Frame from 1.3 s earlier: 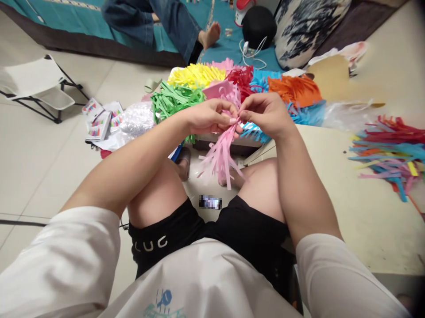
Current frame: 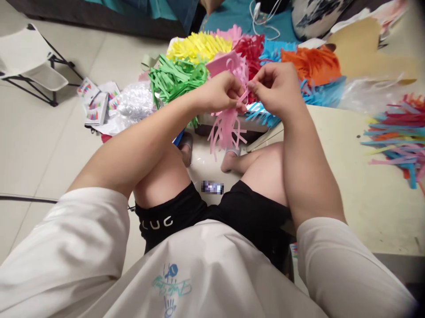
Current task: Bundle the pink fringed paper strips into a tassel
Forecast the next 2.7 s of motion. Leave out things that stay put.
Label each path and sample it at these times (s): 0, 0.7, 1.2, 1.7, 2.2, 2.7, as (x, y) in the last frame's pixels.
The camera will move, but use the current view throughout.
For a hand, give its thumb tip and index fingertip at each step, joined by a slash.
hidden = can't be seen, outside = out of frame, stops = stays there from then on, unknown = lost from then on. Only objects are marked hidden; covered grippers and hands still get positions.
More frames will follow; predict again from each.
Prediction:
pink fringed paper tassel: (227, 122) (228, 117) (227, 115) (223, 115) stops
left hand: (244, 109)/(238, 106) (242, 106)/(235, 102) (254, 94)/(244, 100) (250, 93)/(241, 100) (245, 90)/(240, 100) (241, 91)/(238, 99)
right hand: (237, 85)/(254, 88) (236, 82)/(251, 86) (233, 80)/(251, 85) (242, 82)/(252, 81) (251, 82)/(253, 78) (236, 80)/(257, 70)

